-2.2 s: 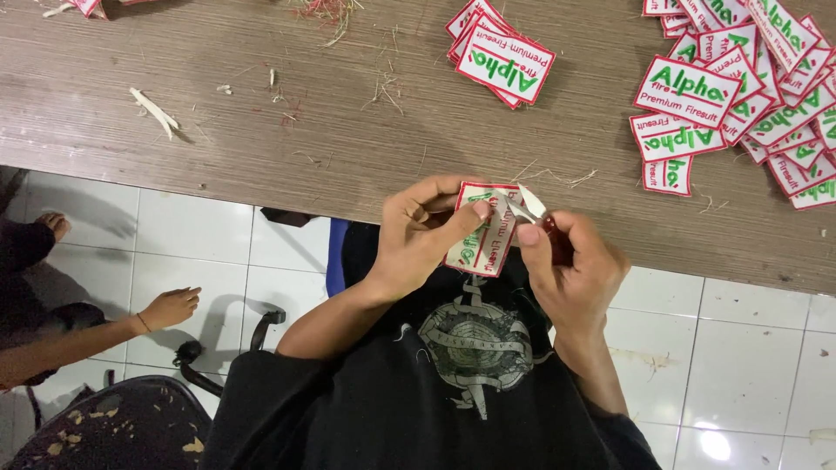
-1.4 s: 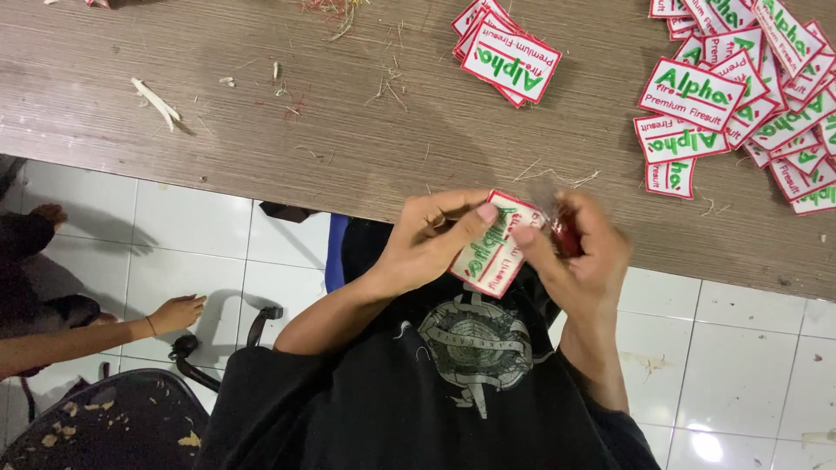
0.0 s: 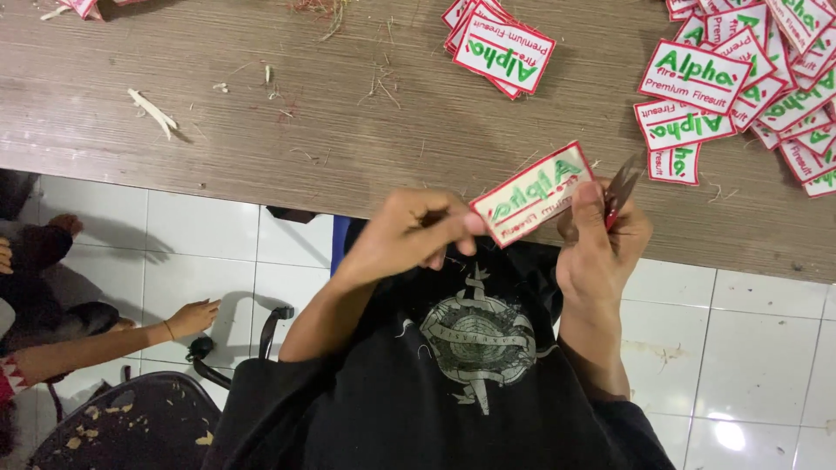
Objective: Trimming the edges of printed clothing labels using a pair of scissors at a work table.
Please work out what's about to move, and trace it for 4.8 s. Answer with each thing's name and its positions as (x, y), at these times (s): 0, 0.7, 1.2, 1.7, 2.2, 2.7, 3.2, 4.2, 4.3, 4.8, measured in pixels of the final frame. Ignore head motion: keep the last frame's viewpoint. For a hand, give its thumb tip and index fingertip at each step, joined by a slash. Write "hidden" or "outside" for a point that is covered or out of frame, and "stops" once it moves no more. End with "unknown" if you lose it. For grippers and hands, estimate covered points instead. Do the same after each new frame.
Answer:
red-bordered white Alpha label: (533, 195) (518, 189) (493, 177) (490, 178) (489, 176) (496, 168) (504, 193) (495, 173) stops
red-handled thread snips: (615, 201) (591, 199) (543, 218) (547, 219) (538, 214) (568, 215) (560, 232) (549, 206) (545, 219) (522, 230)
left hand: (477, 220)/(480, 231) (500, 210)/(501, 200) (488, 207)/(479, 175) (485, 204)/(477, 170) (473, 199)/(474, 173) (470, 201)/(481, 174) (497, 209)/(498, 185) (486, 203)/(484, 167) (484, 197)/(480, 163) (484, 193)/(490, 173)
right hand: (590, 181)/(579, 203) (570, 194)/(557, 194) (519, 212)/(545, 216) (530, 214)/(549, 227) (512, 210)/(541, 217) (541, 222)/(572, 220) (525, 210)/(526, 211) (538, 200)/(551, 202) (515, 218)/(546, 210) (502, 228)/(528, 227)

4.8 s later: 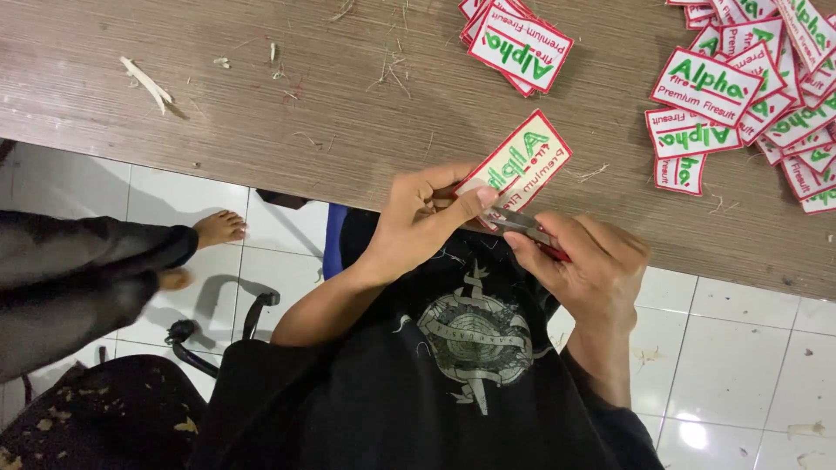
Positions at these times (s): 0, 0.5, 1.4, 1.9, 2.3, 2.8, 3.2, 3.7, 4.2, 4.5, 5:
red-bordered white Alpha label: (512, 168) (515, 173) (524, 179) (579, 189) (592, 180) (521, 166) (526, 152) (547, 212) (531, 232) (525, 236) (524, 248)
red-handled thread snips: (534, 232) (540, 235) (584, 229) (676, 219) (686, 218) (582, 218) (570, 244) (595, 217) (562, 234) (558, 236) (614, 219)
left hand: (501, 193)/(507, 172) (503, 193)/(509, 178) (501, 198)/(508, 185) (502, 237)/(515, 226) (508, 219)/(514, 167) (521, 196)/(530, 184) (501, 215)/(506, 207) (513, 222)/(520, 189) (508, 211)/(519, 200) (506, 211)/(518, 206) (512, 225)/(523, 218)
right hand: (514, 229)/(540, 229) (518, 228)/(542, 229) (560, 226)/(582, 220) (606, 182)/(639, 215) (617, 181)/(651, 219) (548, 188)/(583, 186) (531, 204)/(542, 198) (568, 191)/(571, 212) (531, 226)/(570, 223) (532, 225)/(567, 226) (565, 244)/(580, 192)

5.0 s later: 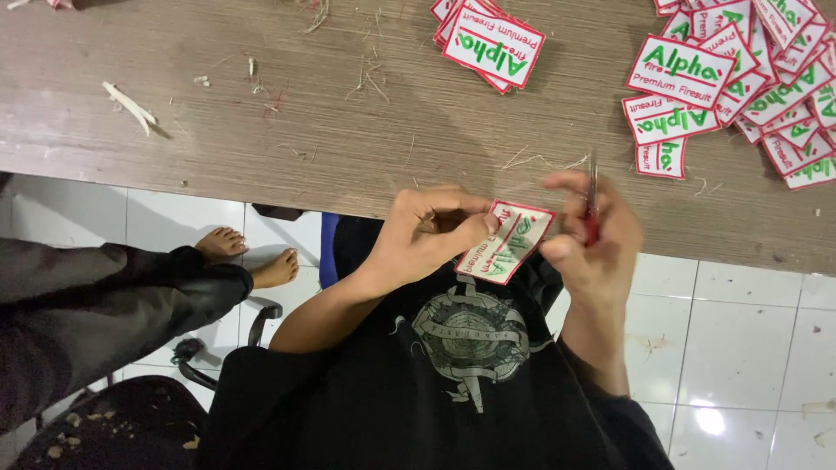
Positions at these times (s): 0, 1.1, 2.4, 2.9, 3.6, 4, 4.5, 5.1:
red-bordered white Alpha label: (504, 242) (559, 182) (491, 199) (473, 171) (471, 188) (466, 188) (469, 189) (471, 194)
red-handled thread snips: (590, 206) (650, 187) (588, 225) (652, 218) (549, 240) (565, 208) (553, 213) (545, 217)
left hand: (491, 220)/(500, 212) (483, 225)/(497, 229) (480, 203)/(486, 187) (465, 177)/(470, 169) (477, 195)/(467, 185) (482, 198)/(472, 177) (485, 204)/(477, 179) (485, 207)/(475, 185)
right hand: (543, 235)/(557, 183) (611, 157)/(602, 167) (545, 205)/(550, 190) (600, 197)/(609, 211) (517, 206)/(528, 213) (544, 202)/(568, 187) (535, 208)/(557, 206) (526, 207)/(548, 208)

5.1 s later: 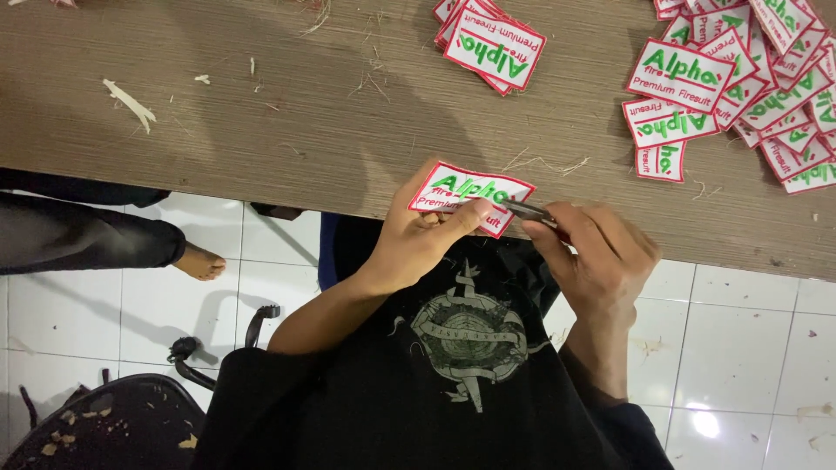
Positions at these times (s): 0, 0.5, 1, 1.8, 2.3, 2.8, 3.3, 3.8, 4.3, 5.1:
red-bordered white Alpha label: (472, 196) (475, 198) (466, 184) (464, 186) (467, 183) (465, 175) (461, 179) (463, 174) (464, 178) (486, 208)
red-handled thread snips: (545, 219) (546, 210) (554, 226) (544, 225) (544, 249) (545, 229) (545, 225) (550, 234) (557, 238) (570, 206)
left hand: (486, 209)/(476, 187) (498, 210)/(484, 194) (485, 207)/(470, 175) (486, 206)/(472, 177) (487, 210)/(464, 179) (481, 199)/(458, 170) (476, 202)/(450, 170) (479, 198)/(455, 168) (479, 198)/(462, 172) (492, 233)/(480, 201)
right hand: (526, 209)/(548, 210) (504, 204)/(517, 204) (528, 214)/(552, 211) (522, 220)/(544, 215) (509, 219)/(527, 209) (541, 228)/(551, 216) (522, 217)/(552, 222) (518, 231)/(556, 222) (530, 230)/(558, 232) (506, 206)/(527, 175)

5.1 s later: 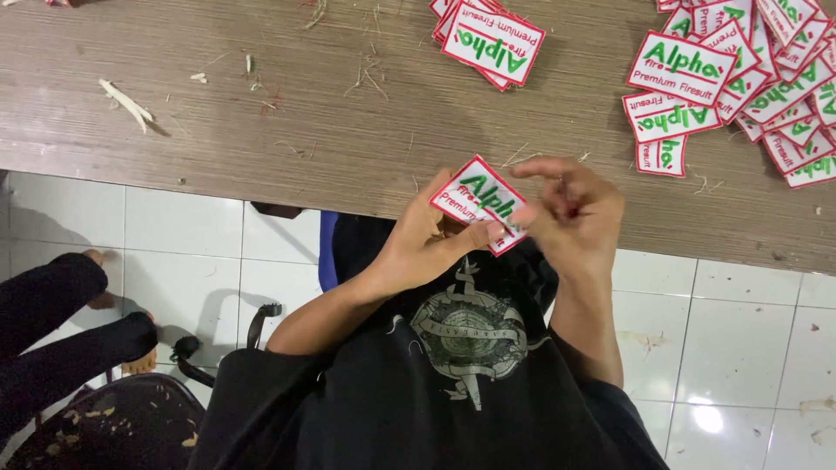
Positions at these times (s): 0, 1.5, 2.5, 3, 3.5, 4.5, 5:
red-bordered white Alpha label: (485, 205) (469, 239) (474, 251) (493, 234) (502, 223) (500, 234) (496, 236)
red-handled thread snips: (570, 202) (542, 222) (564, 219) (546, 218) (529, 215) (526, 226) (561, 226)
left hand: (491, 230)/(479, 198) (471, 210)/(479, 211) (480, 222)/(489, 221) (487, 209)/(489, 192) (480, 193)/(497, 187) (474, 207)/(483, 192) (448, 192)/(496, 181)
right hand: (504, 203)/(526, 171) (515, 212)/(542, 209) (538, 217)/(561, 206) (540, 219)/(561, 205) (511, 209)/(539, 205) (505, 217)/(532, 216) (530, 208)/(533, 212)

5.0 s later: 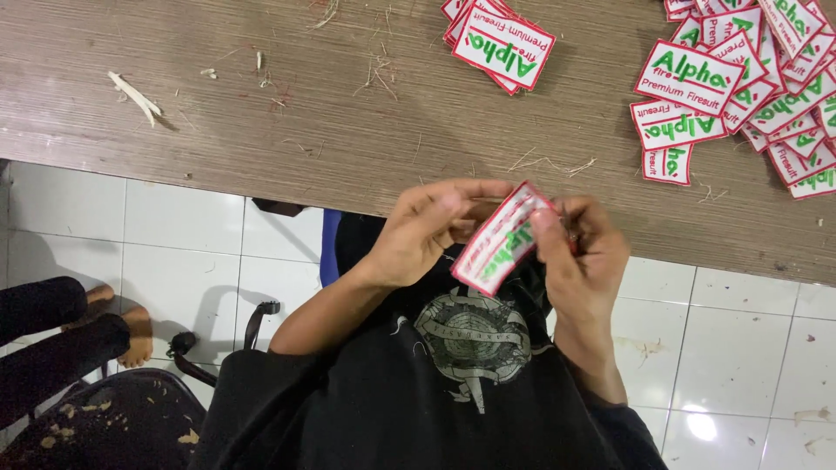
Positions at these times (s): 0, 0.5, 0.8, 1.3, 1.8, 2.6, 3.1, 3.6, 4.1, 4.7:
red-bordered white Alpha label: (504, 238) (470, 194) (468, 192) (461, 199) (458, 184) (463, 185) (465, 196) (473, 197) stops
red-handled thread snips: (570, 230) (560, 213) (556, 215) (547, 224) (553, 213) (547, 227) (557, 221) (544, 225) (557, 234) (551, 226)
left hand: (459, 192)/(507, 183) (485, 192)/(487, 215) (485, 190)/(491, 205) (500, 208)/(493, 206) (487, 188)/(488, 187) (497, 194)/(491, 182) (494, 214)/(491, 197) (496, 217)/(489, 201) (498, 214)/(488, 197) (501, 211)/(492, 194)
right hand: (539, 211)/(542, 215) (541, 206)/(563, 192) (535, 206)/(566, 196) (530, 223)/(566, 213) (526, 211)/(563, 202) (526, 219)/(566, 218) (543, 215)/(568, 215) (526, 222)/(556, 214) (531, 225)/(561, 216) (529, 217)/(559, 208)

